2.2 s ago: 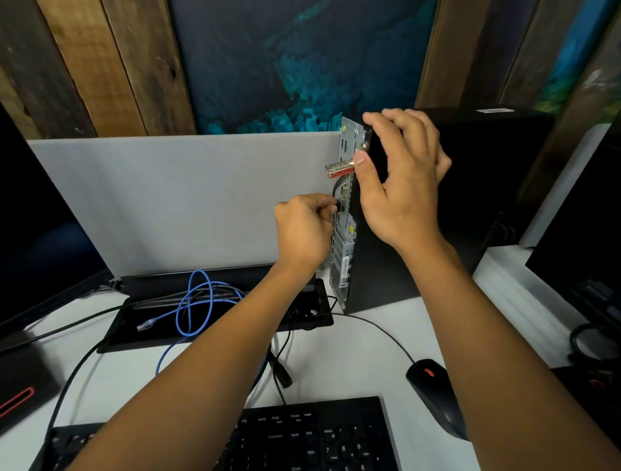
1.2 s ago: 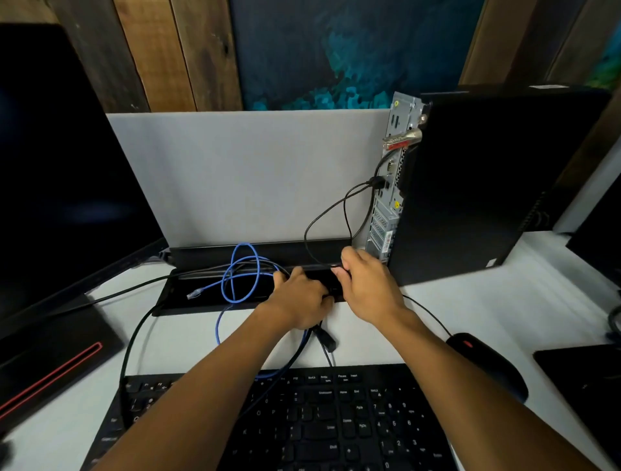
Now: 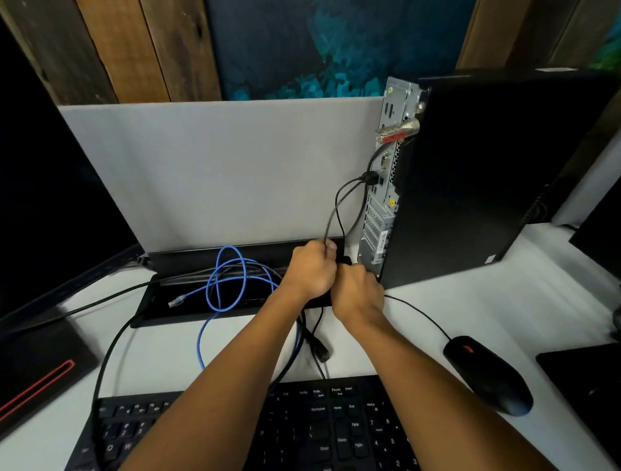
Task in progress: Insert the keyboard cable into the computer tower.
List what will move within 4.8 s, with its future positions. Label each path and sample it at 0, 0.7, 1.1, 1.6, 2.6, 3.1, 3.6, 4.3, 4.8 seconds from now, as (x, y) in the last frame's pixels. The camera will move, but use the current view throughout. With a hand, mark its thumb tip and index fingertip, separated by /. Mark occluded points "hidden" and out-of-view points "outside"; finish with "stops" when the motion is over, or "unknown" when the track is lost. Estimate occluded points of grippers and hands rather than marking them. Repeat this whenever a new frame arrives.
black power cable: (314, 344) (314, 344) (314, 344) (314, 344) (313, 345) (326, 309) (336, 310) (314, 348) (288, 344)
thick black HDMI cable: (286, 367) (286, 367) (286, 367) (286, 367) (286, 367) (253, 407) (309, 331) (279, 371) (303, 386)
thin black keyboard cable: (326, 238) (340, 229) (348, 234) (342, 233) (341, 249) stops
left hand: (331, 247)/(337, 257) (339, 255)/(335, 248) (348, 241)/(342, 255) (330, 261)/(332, 245) (313, 357)/(315, 332) (327, 315)/(319, 307) (312, 333)/(300, 307) (268, 372)/(261, 371) (283, 409)/(283, 412)
right hand: (346, 277)/(340, 277) (345, 273)/(348, 287) (350, 276)/(351, 290) (345, 276)/(350, 285) (317, 362)/(325, 347) (320, 344)/(330, 310) (357, 317)/(354, 319) (322, 367)/(329, 362) (315, 361)/(316, 340)

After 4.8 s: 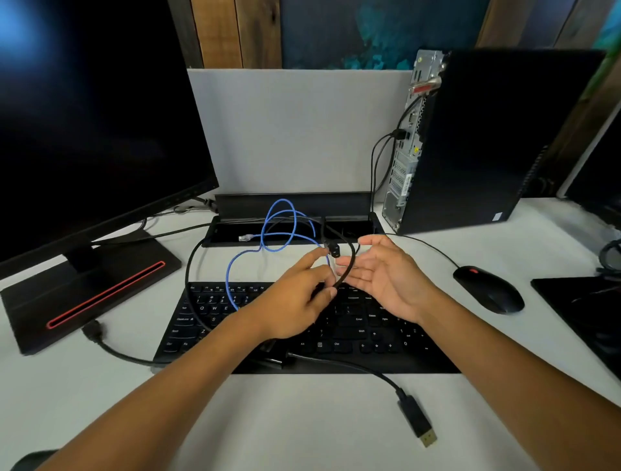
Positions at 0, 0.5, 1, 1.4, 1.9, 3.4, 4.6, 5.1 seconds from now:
black power cable: (333, 248) (332, 249) (378, 199) (409, 205) (389, 203) (382, 197) (383, 213) (383, 215)
thick black HDMI cable: (344, 274) (328, 272) (273, 260) (271, 245) stops
left hand: (329, 289)/(329, 291) (321, 287)/(316, 290) (252, 272)/(252, 275) (337, 241)/(340, 230) (361, 232)/(349, 237) (378, 199)/(368, 208) (377, 205)/(373, 222) (380, 210)/(375, 224)
right hand: (354, 256)/(355, 244) (344, 268)/(348, 264) (408, 188)/(401, 195) (445, 194)/(437, 205) (423, 193)/(413, 202) (410, 194)/(412, 190) (440, 66)/(445, 48) (437, 67)/(445, 47)

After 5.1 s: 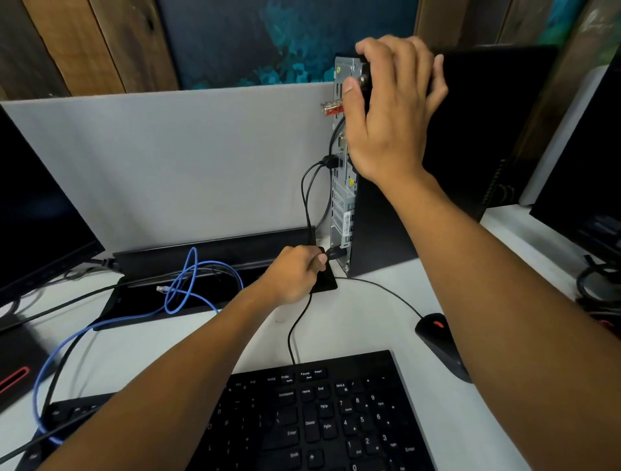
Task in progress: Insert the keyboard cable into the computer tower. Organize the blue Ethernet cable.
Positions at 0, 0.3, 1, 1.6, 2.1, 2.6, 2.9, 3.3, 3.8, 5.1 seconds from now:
blue Ethernet cable: (178, 293) (178, 293) (178, 293) (178, 293) (178, 293) (178, 293) (178, 293) (192, 308) (144, 291) (100, 355)
black power cable: (330, 253) (333, 252) (330, 252) (316, 251) stops
black cable with DisplayPort adapter: (50, 388) (50, 388) (50, 388) (50, 388) (50, 388) (50, 388) (50, 388) (50, 388) (50, 388) outside
thick black HDMI cable: (68, 425) (68, 425) (68, 425) (68, 425) (68, 425) (160, 402) (157, 388) (168, 423) (170, 394) (163, 424)
left hand: (322, 254)/(319, 270) (327, 254)/(316, 271) (328, 252)/(322, 251) (316, 228)/(313, 216) (283, 248)/(285, 236) (214, 360)/(213, 352) (205, 348)/(199, 361) (131, 325)/(137, 320) (40, 288)/(66, 292) (88, 341)/(62, 320)
right hand: (357, 82)/(364, 54) (356, 83)/(364, 55) (357, 88)/(359, 58) (351, 99)/(369, 51) (341, 138)/(364, 76) (278, 337)/(285, 327) (220, 346)/(210, 303) (223, 338)/(222, 344) (215, 352)/(210, 328) outside

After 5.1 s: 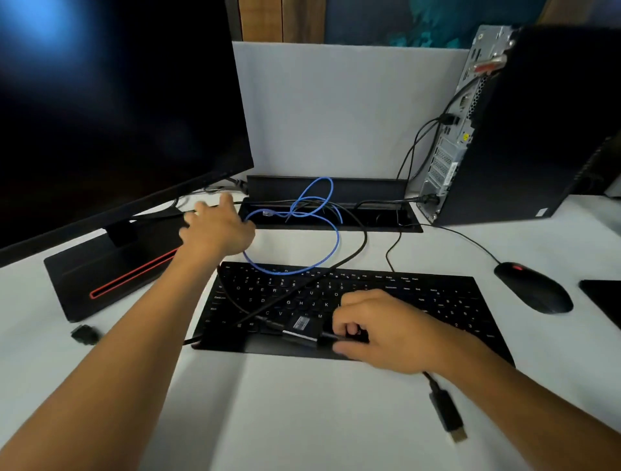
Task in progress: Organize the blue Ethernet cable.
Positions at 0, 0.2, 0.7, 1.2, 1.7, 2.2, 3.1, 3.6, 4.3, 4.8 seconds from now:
blue Ethernet cable: (303, 216) (303, 216) (303, 216) (303, 216) (303, 216) (303, 216) (303, 216) (303, 216) (340, 219) (332, 243)
black cable with DisplayPort adapter: (304, 327) (310, 305) (291, 270) (280, 265) (282, 292) (323, 270) (368, 213) (453, 143) (386, 243) (394, 223)
thick black HDMI cable: (325, 273) (325, 273) (306, 264) (415, 160) (450, 169) (514, 291) (422, 264) stops
left hand: (249, 225)/(227, 209) (259, 241)/(236, 230) (259, 168)/(263, 170) (193, 158)/(196, 145) (273, 239)/(257, 217) (314, 274)/(299, 274) (352, 218)/(357, 215) (251, 199)/(262, 191) (294, 215)/(310, 206) (292, 220)/(301, 223)
right hand: (332, 351)/(344, 341) (332, 310)/(352, 311) (314, 266)/(304, 255) (438, 197)/(428, 212) (454, 209)/(443, 211) (467, 249)/(453, 245) (357, 221)/(349, 211) (511, 142)/(500, 154) (419, 222)/(420, 227) (432, 208)/(436, 219)

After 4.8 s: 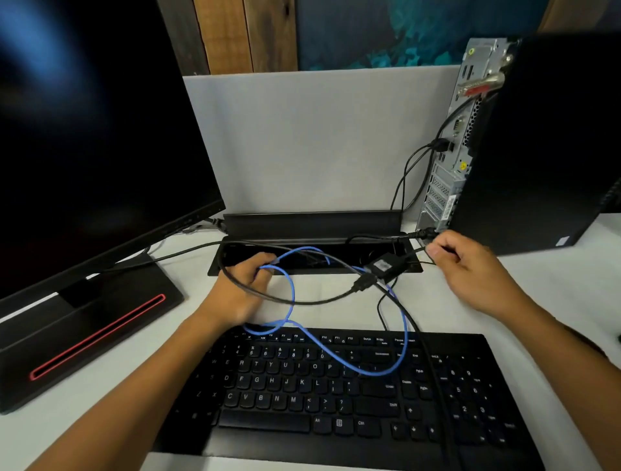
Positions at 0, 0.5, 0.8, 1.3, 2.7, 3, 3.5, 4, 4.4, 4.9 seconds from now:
blue Ethernet cable: (296, 320) (309, 317) (313, 319) (301, 334) (291, 282) stops
black cable with DisplayPort adapter: (386, 267) (380, 265) (394, 241) (406, 234) (310, 302) (305, 310) (321, 324) (304, 332) (332, 321) (329, 361)
thick black HDMI cable: (417, 330) (417, 330) (417, 330) (417, 330) (417, 330) (417, 330) (415, 291) (403, 257) (399, 252) (429, 228)
left hand: (268, 269)/(278, 271) (277, 278)/(278, 288) (278, 271)/(291, 264) (280, 267)/(283, 285) (258, 283)/(229, 319) (244, 267)/(196, 301) (361, 303)/(321, 329) (344, 332)/(323, 347) (359, 318)/(355, 325) (363, 358)/(347, 360)
right hand: (429, 250)/(434, 264) (423, 250)/(433, 266) (442, 232)/(447, 254) (458, 221)/(458, 245) (387, 276)/(392, 279) (388, 264)/(396, 256) (412, 241)/(409, 231) (409, 211)/(408, 175) (393, 217)/(425, 191) (434, 185)/(424, 204)

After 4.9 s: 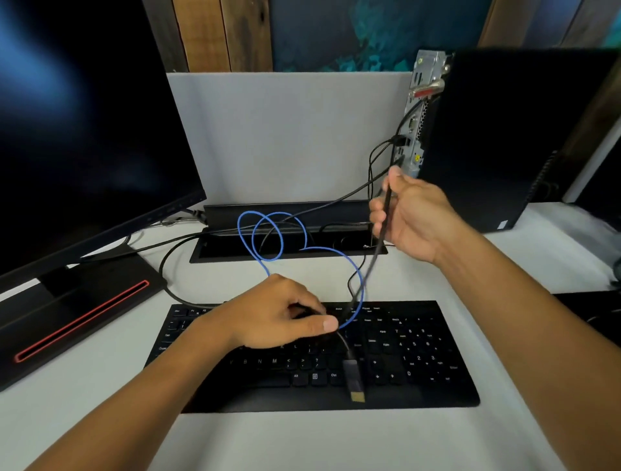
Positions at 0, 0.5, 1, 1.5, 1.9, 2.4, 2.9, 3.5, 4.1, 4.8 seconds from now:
blue Ethernet cable: (277, 251) (296, 245) (291, 258) (284, 216) (281, 213) (294, 231) (301, 264) (320, 284) (264, 287) (293, 281)
black cable with DisplayPort adapter: (306, 313) (252, 306) stops
thick black HDMI cable: (386, 204) (375, 153) (323, 188) (284, 204) (292, 198) (281, 165) (258, 174) (315, 131) (362, 98) (297, 98)
left hand: (335, 316)/(322, 324) (271, 217)/(273, 216) (282, 217)/(271, 224) (265, 171)/(279, 166) (286, 162)/(290, 155) (273, 175)/(286, 165) (297, 225)/(303, 231) (295, 221)/(312, 259) (220, 241)/(225, 245) (287, 199)/(309, 173)
right hand: (391, 171)/(384, 187) (387, 149)/(400, 182) (383, 223)/(361, 224) (329, 243)/(377, 243) (331, 232)/(374, 243) (331, 202)/(330, 204) (263, 194)/(268, 208) (330, 53)/(322, 71) (356, 111)/(346, 141) (325, 218)/(306, 210)

